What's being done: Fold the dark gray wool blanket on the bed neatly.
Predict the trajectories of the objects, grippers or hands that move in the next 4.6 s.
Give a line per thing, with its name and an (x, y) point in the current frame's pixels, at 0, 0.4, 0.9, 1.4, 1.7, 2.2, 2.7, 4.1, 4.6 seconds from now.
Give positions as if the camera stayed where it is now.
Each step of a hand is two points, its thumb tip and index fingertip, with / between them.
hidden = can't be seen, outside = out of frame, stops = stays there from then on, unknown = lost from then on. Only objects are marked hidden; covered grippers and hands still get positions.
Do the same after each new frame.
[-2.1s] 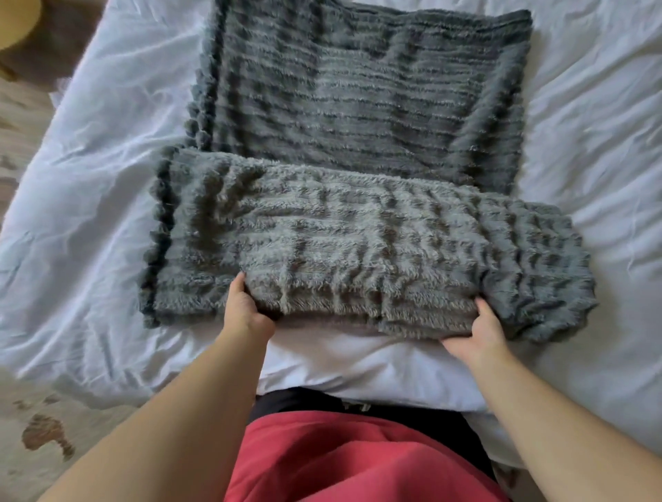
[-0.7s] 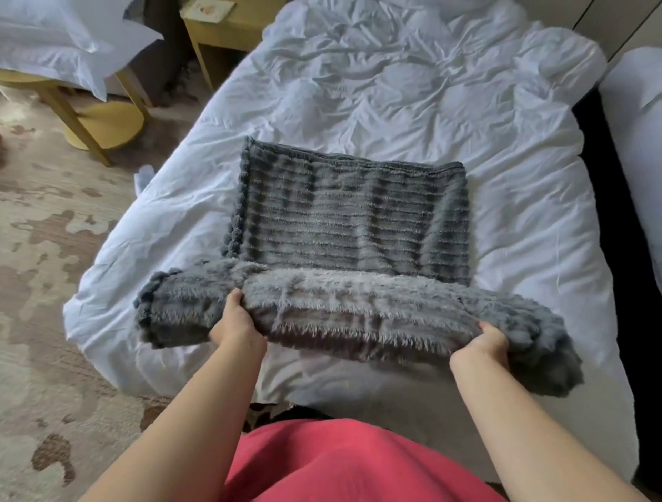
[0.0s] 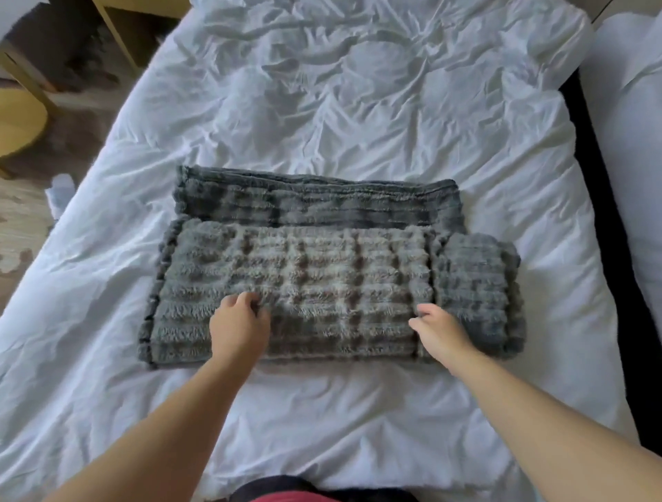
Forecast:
dark gray ribbed wool blanket: (331, 271) (333, 254) (321, 259) (352, 260) (341, 263) (333, 265) (324, 259) (362, 278) (333, 289)
left hand: (260, 305)/(255, 293) (343, 274)/(333, 254) (348, 280)/(328, 265) (405, 285)/(387, 263) (402, 286)/(386, 264) (394, 293)/(377, 276) (388, 271)/(374, 248) (366, 233)/(365, 234) (368, 275)/(366, 280)
right hand: (410, 317)/(414, 306) (358, 268)/(356, 250) (469, 285)/(482, 263) (515, 303)/(528, 319) (473, 340)/(504, 337) (530, 352)/(531, 353) (429, 259)/(428, 248) (477, 252)/(484, 259) (434, 270)/(431, 236)

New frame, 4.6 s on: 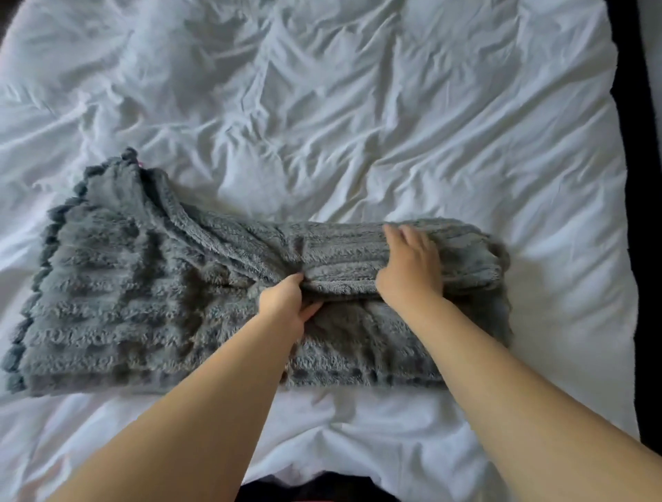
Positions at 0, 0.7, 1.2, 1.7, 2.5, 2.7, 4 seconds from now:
dark gray ribbed wool blanket: (253, 295) (218, 293) (162, 297) (217, 294) (238, 303) (243, 307) (303, 312)
left hand: (304, 274)/(304, 278) (189, 246)/(191, 253) (67, 229)/(77, 244) (70, 289)/(74, 291) (108, 304)/(104, 279) (168, 268)/(167, 241) (404, 325)/(386, 285)
right hand: (387, 268)/(387, 221) (150, 199)/(158, 214) (91, 278)/(71, 255) (194, 268)/(172, 245) (308, 268)/(297, 236) (320, 278)/(305, 249) (465, 296)/(476, 310)

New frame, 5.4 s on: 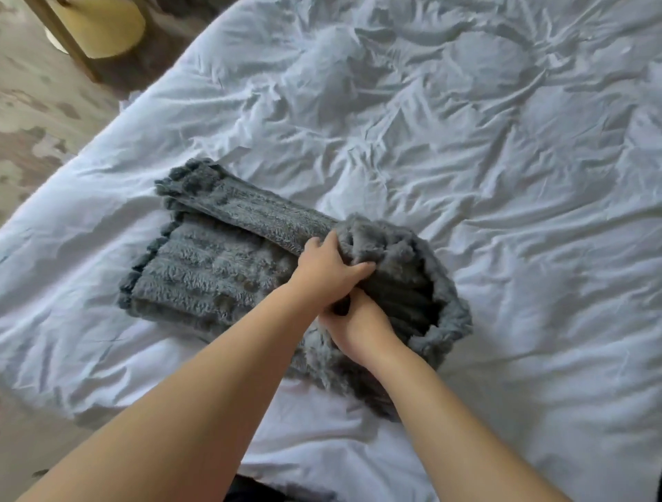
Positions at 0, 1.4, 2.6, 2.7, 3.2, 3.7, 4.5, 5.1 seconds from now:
dark gray ribbed wool blanket: (295, 269) (285, 275) (291, 276) (287, 279) (260, 256) (181, 235) (180, 238) (190, 234)
left hand: (374, 261)/(338, 229) (370, 282)/(312, 237) (357, 269)/(363, 210) (366, 272)/(362, 226) (264, 252)/(265, 211) (86, 239)/(98, 229) (119, 237)/(110, 228) (140, 237)/(132, 238)
right hand: (323, 307)/(326, 298) (337, 305)/(331, 294) (378, 308)/(384, 304) (370, 301)/(381, 300) (260, 227)/(321, 229) (112, 204)/(165, 204) (155, 175)/(150, 159) (175, 186)/(173, 173)

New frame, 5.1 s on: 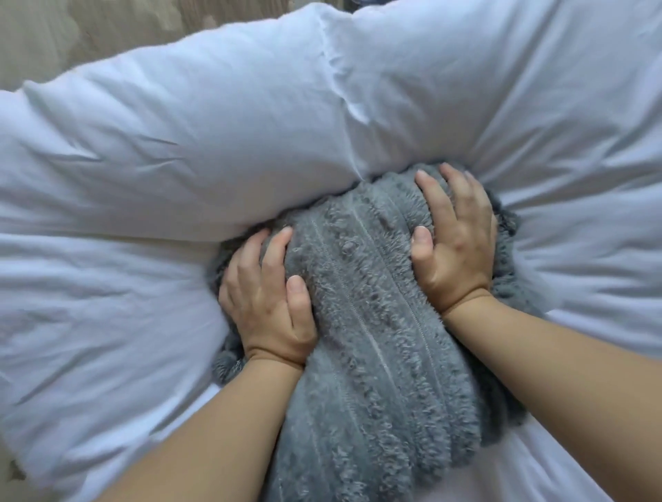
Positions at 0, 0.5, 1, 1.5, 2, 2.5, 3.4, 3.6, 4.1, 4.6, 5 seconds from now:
dark gray ribbed wool blanket: (372, 326) (369, 323) (373, 315) (431, 436) (430, 334) (402, 366) (398, 372) (401, 360) (389, 363) (418, 401) (398, 375)
left hand: (298, 271)/(280, 232) (299, 270)/(278, 226) (307, 260)/(295, 225) (646, 209)/(655, 146) (461, 269)/(474, 221) (511, 256)/(518, 205) (501, 308)/(510, 262) (490, 303)/(502, 262) (559, 331)/(570, 286) (572, 428)/(630, 426) (461, 341)/(521, 355)
right hand: (418, 219)/(424, 175) (416, 218)/(424, 173) (421, 206)/(436, 175) outside (493, 345)/(523, 354) (544, 361)/(569, 369) (414, 448)/(433, 460) (412, 437)/(437, 462) outside outside (341, 430)/(338, 468)

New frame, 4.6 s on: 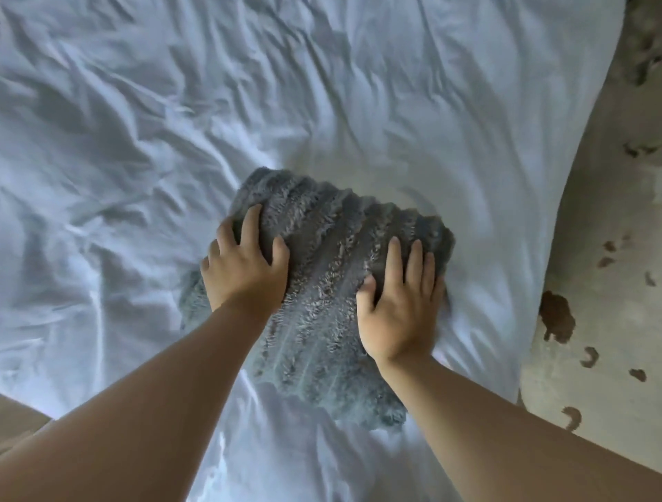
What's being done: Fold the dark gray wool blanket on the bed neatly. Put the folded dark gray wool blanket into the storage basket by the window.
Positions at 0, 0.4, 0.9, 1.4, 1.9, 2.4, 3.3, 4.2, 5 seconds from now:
dark gray ribbed wool blanket: (323, 290) (324, 280) (325, 278) (331, 287) (349, 328) outside hidden hidden hidden
left hand: (276, 236)/(252, 205) (282, 267)/(262, 236) (278, 232)/(239, 205) (273, 248)/(282, 257) (261, 298)/(283, 301) outside/(353, 424) unknown
right hand: (373, 277)/(396, 241) (367, 283)/(386, 260) (378, 268)/(421, 246) (390, 275)/(386, 280) (426, 298)/(408, 296) outside unknown

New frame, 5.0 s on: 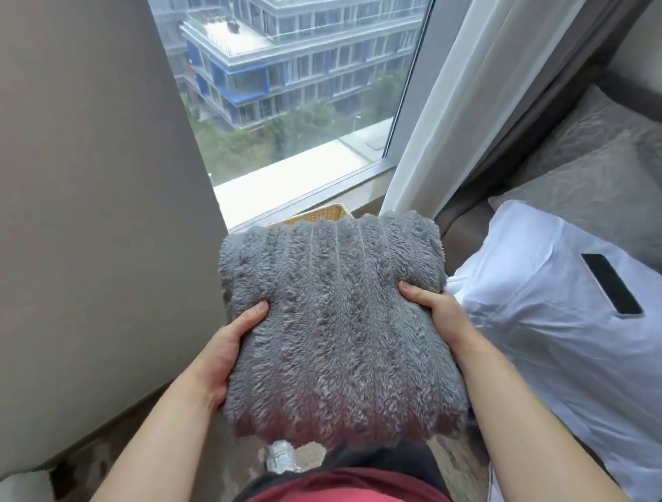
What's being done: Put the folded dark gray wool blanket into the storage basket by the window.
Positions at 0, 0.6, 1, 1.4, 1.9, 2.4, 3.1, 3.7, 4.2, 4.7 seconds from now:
dark gray ribbed wool blanket: (339, 329) (344, 196) (327, 212) (316, 232) (314, 248) (314, 259) (315, 250) (312, 267) (312, 267) (316, 255)
left hand: (269, 311)/(290, 320) (303, 182)/(310, 196) (297, 207)/(304, 218) (290, 227)/(296, 233) (293, 247)/(298, 247) (296, 261)/(297, 263) (304, 243)/(294, 233) (305, 264)/(295, 257) (305, 266)/(295, 259) (308, 252)/(299, 245)
right hand: (398, 288)/(392, 281) (372, 169)/(367, 178) (341, 190)/(339, 201) (328, 214)/(330, 223) (327, 236)/(330, 239) (325, 247)/(327, 250) (318, 236)/(322, 227) (313, 259)/(314, 249) (314, 259)/(314, 249) (319, 243)/(321, 236)

